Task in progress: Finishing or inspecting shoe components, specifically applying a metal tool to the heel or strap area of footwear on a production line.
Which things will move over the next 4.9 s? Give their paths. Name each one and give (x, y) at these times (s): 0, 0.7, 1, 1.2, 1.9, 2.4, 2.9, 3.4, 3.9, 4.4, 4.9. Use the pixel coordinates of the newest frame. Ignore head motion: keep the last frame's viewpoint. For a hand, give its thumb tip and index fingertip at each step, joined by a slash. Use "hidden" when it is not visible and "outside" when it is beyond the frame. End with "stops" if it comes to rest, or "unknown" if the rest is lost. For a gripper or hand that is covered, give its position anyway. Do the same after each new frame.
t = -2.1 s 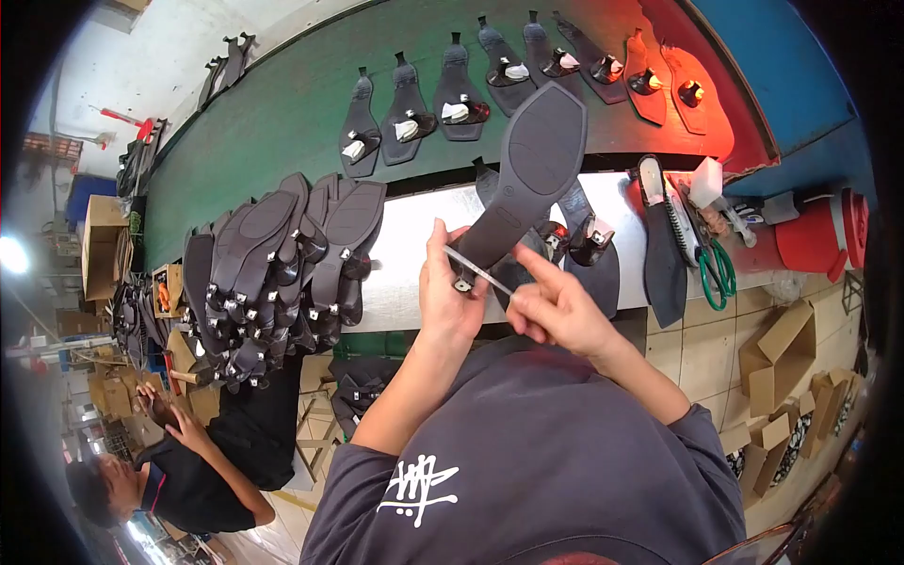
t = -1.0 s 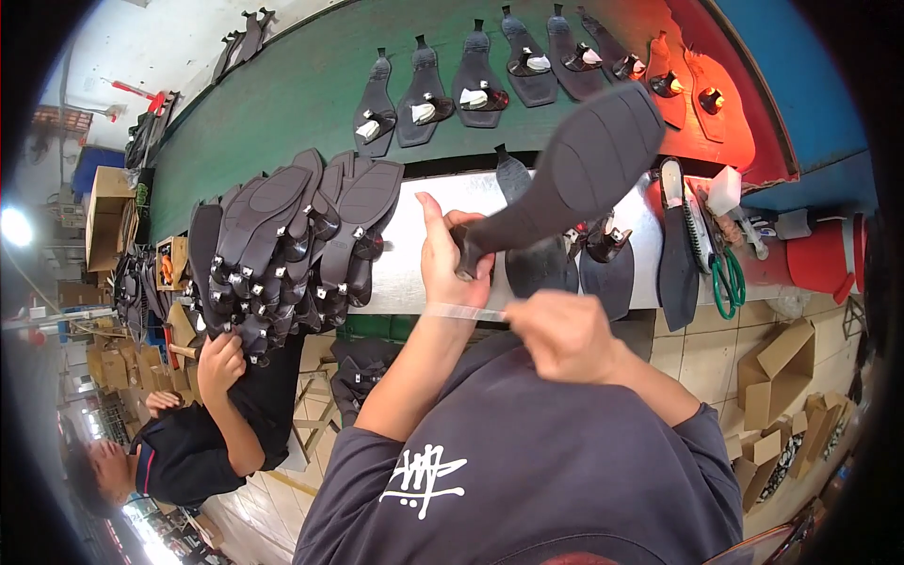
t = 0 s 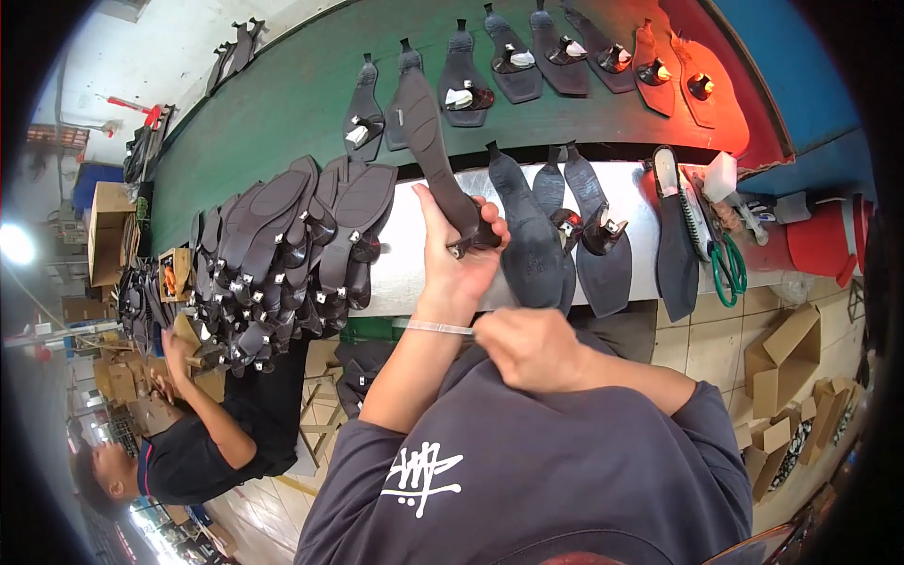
thin metal tool with wooden handle: (466, 331) (535, 217) (529, 221) (542, 217) (503, 225) (632, 138) (632, 188) (645, 214) stops
black shoe sole with attached heel: (434, 162) (464, 163) (481, 169) (496, 187) (488, 160) (265, 221) stops
black square-toed shoe sole: (364, 110) (364, 110) (364, 110) (364, 110) (364, 110) (364, 110) (350, 108) (286, 57) (609, 242) (527, 271) (530, 277)
glossy black shoe heel: (364, 133) (364, 133) (364, 133) (364, 133) (364, 133) (364, 133) (324, 113) (269, 88) (505, 238) (468, 268) (471, 272)
left hand: (407, 188)/(473, 203) (449, 214)/(496, 206) (455, 222)/(502, 221) (465, 217)/(514, 223) (412, 227)/(442, 235) (157, 282)/(153, 283) (372, 126)/(347, 138) (274, 79)/(257, 85) (485, 261)/(491, 237) (455, 273)/(455, 235) (463, 279)/(462, 243)
right hand: (494, 339)/(489, 337) (516, 235)/(522, 222) (516, 251)/(520, 247) (523, 254)/(523, 252) (493, 253)/(480, 224) (648, 175)/(635, 148) (656, 204)/(658, 176) (673, 201)/(665, 186) (628, 244)/(607, 174) (532, 299)/(526, 240) (530, 303)/(525, 254)

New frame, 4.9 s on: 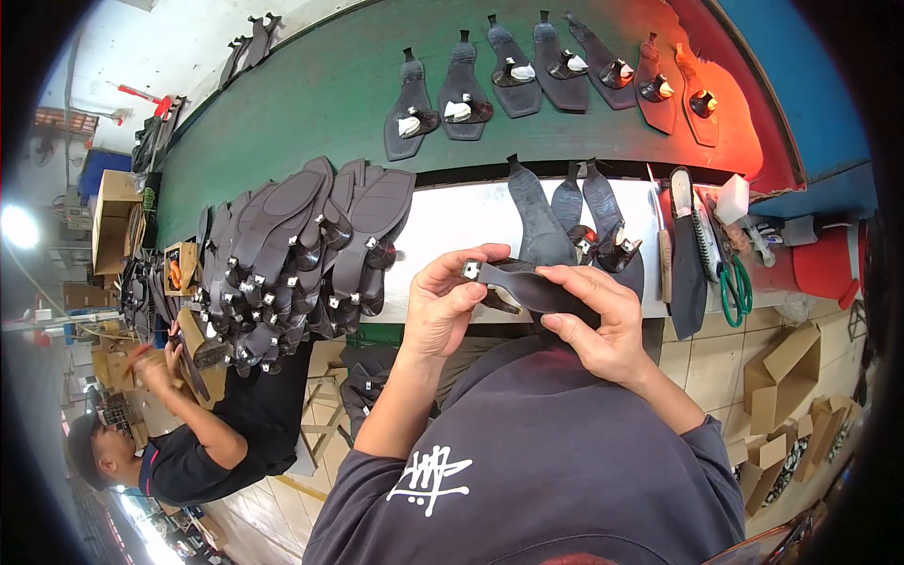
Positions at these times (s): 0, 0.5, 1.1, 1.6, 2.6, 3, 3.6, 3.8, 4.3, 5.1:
black square-toed shoe sole: (551, 294) (551, 295) (559, 305) (586, 300) (581, 300) (579, 301) (575, 288) (590, 295) (591, 296) (584, 300)
glossy black shoe heel: (492, 285) (493, 289) (504, 291) (519, 287) (524, 278) (519, 280) (520, 270) (518, 279) (525, 299) (519, 298)
left hand: (483, 292)/(483, 256) (485, 300)/(484, 260) (485, 309)/(494, 271) (485, 309)/(511, 277) (502, 286)/(523, 243) (512, 285)/(525, 248) (509, 274)/(525, 243) (499, 256)/(497, 212) (516, 282)/(540, 270) (525, 275)/(531, 279)
right hand: (548, 319)/(547, 271) (553, 316)/(545, 271) (547, 318)/(539, 276) (551, 316)/(542, 277) (555, 299)/(547, 287) (546, 324)/(544, 302) (548, 308)/(553, 296) (549, 319)/(552, 301) (563, 302)/(578, 291) (553, 301)/(559, 280)

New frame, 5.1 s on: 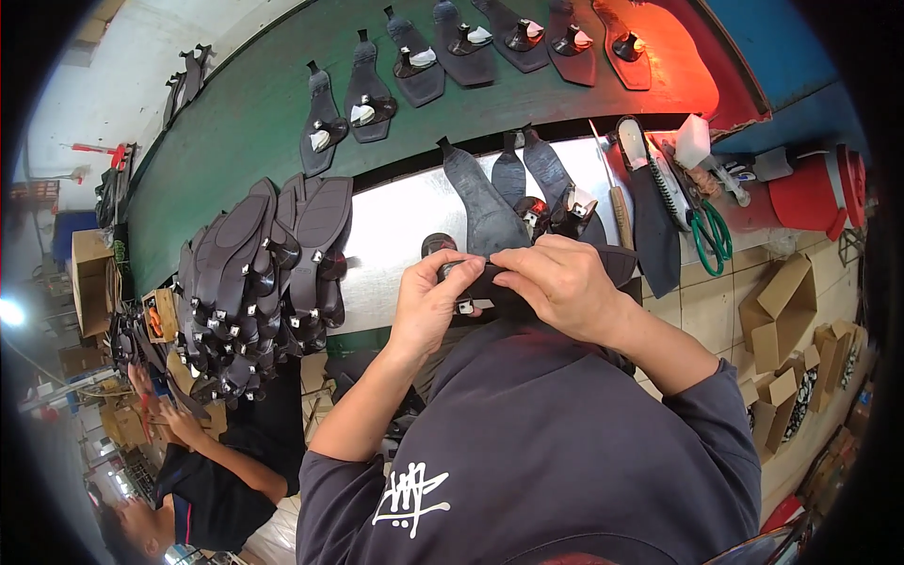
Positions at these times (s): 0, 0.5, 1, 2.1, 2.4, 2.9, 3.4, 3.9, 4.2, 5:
thin metal tool with wooden handle: (616, 188) (616, 188) (612, 173) (498, 241) (499, 250) (491, 249) (473, 276) (475, 262) (453, 302) (508, 182)
black square-toed shoe sole: (537, 277) (537, 302) (455, 182) (492, 177) (493, 180) (517, 197) (510, 201) (392, 139) (385, 144) (477, 175)
glossy black shoe heel: (468, 287) (468, 296) (412, 261) (452, 260) (439, 254) (442, 260) (425, 267) (428, 255) (440, 252) (464, 264)
left hand: (473, 261)/(481, 263) (481, 286)/(482, 285) (392, 246)/(403, 238) (432, 221)/(447, 225) (403, 214)/(438, 212) (379, 222)/(447, 235) (346, 240)/(421, 227) (369, 208)/(415, 223) (396, 206)/(422, 220) (435, 225)/(437, 219)
right hand: (505, 284)/(506, 261) (511, 298)/(516, 286) (621, 195)/(619, 168) (507, 259)/(488, 226) (510, 260)/(484, 226) (504, 262)/(477, 247) (491, 285)/(484, 276) (491, 273)/(494, 270) (479, 310)/(473, 309) (480, 221)/(497, 233)

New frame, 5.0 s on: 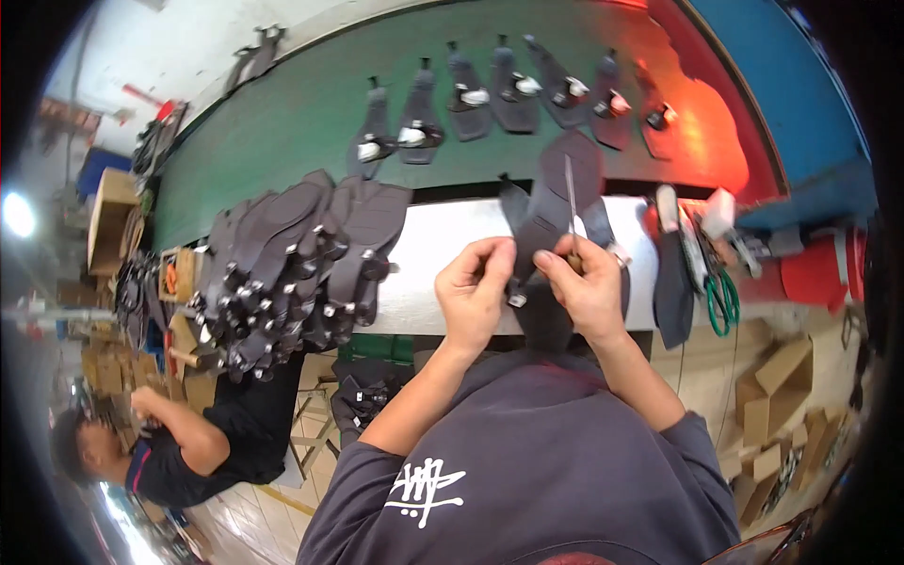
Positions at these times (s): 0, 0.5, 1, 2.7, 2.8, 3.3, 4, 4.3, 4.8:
thin metal tool with wooden handle: (573, 226) (614, 184) (649, 211) (655, 238) stops
black square-toed shoe sole: (548, 215) (221, 233) (286, 219) stops
glossy black shoe heel: (518, 290) (197, 300) hidden hidden hidden hidden hidden hidden hidden
black square-toed shoe sole: (371, 131) (371, 131) (371, 131) (552, 295) (559, 290) (558, 306) (556, 309) (552, 312) (547, 329)
glossy black shoe heel: (374, 148) (374, 148) (374, 148) (511, 270) (516, 285) (517, 295) stops
left hand: (502, 250)/(504, 245) (179, 271)/(182, 267) (330, 133)/(308, 121) (501, 276)/(510, 240) (500, 286)/(505, 249) (507, 298)/(512, 265) (512, 305)/(519, 266) (511, 309)/(516, 267) (503, 316)/(516, 276)
right hand: (541, 255)/(552, 269) (624, 219)/(608, 196) (655, 228)/(655, 213) (599, 299)/(635, 281) (575, 327)/(598, 296) (571, 323)/(570, 285) (570, 325)/(563, 288) (570, 322)/(561, 285) (561, 328)/(556, 291)

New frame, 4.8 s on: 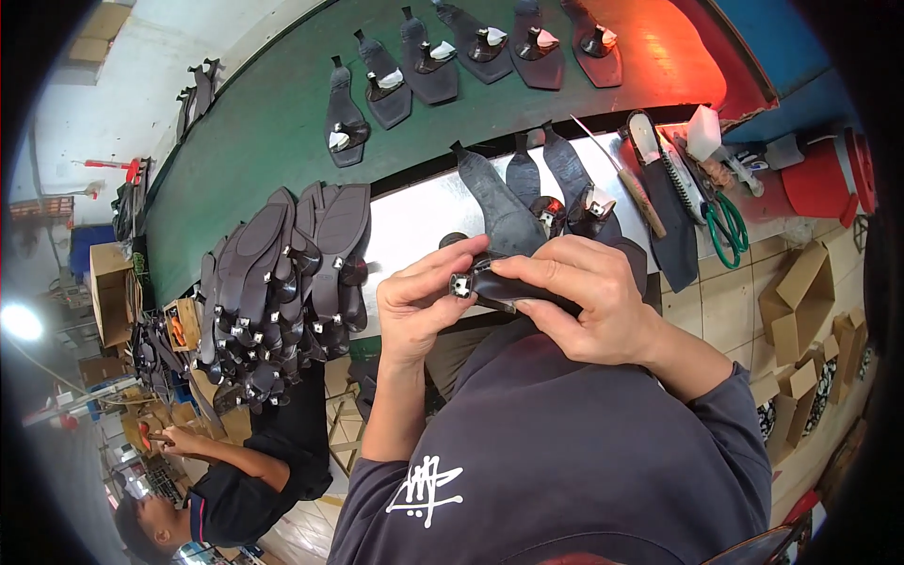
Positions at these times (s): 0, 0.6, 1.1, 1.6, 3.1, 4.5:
black square-toed shoe sole: (540, 290) (552, 290) (545, 282) (554, 275) (544, 275) (461, 176)
glossy black shoe heel: (477, 282) (486, 290) (489, 279) (486, 276) (484, 273) (464, 228)
left hand: (469, 301)/(467, 257) (460, 309)/(482, 274) (465, 285)/(482, 246) (478, 282)/(486, 240) (474, 250)/(495, 238) (461, 217)/(461, 192)
right hand: (530, 303)/(510, 266) (527, 306)/(509, 273) (526, 288)/(516, 267) (524, 292)/(512, 282) (527, 279)/(535, 259) (548, 217)/(569, 200)

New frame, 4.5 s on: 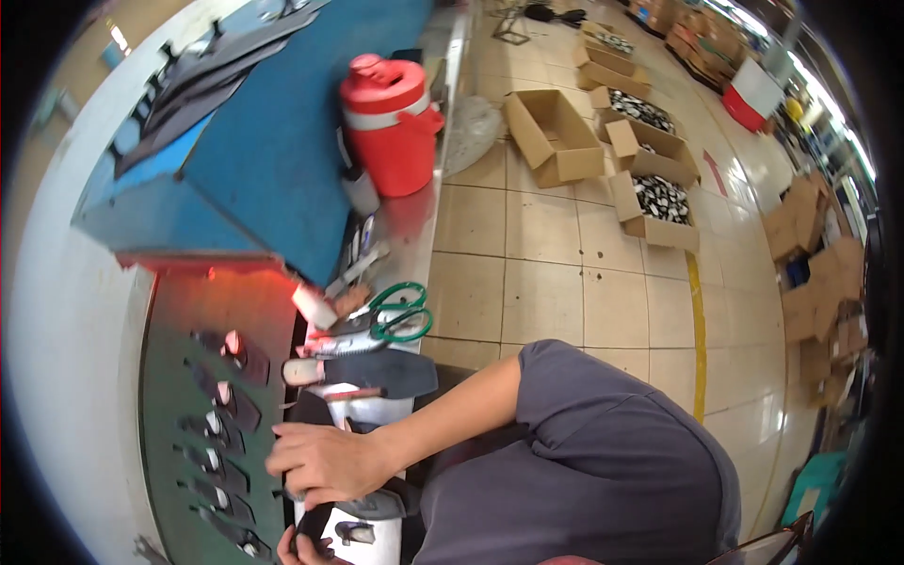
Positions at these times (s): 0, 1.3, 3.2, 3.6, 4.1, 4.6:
thin metal tool with wooden handle: (333, 397) (330, 495) (320, 486) (328, 494) (344, 517) (325, 513)
black square-toed shoe sole: (312, 473) (241, 431) (275, 414) (232, 504) (257, 501) (273, 478)
glossy black shoe heel: (308, 540) hidden (300, 499) (319, 521) (336, 524) (334, 514)
left hand: (308, 530)/(293, 520) (314, 497)/(289, 479) (254, 510)/(276, 472) (272, 524)/(290, 510) (280, 528)/(306, 519) (278, 521)/(300, 489)
right hand: (312, 503)/(305, 485) (341, 503)/(300, 482) (347, 496)/(344, 487) (344, 493)/(335, 489) (357, 515)/(351, 511) (342, 520)/(317, 515)

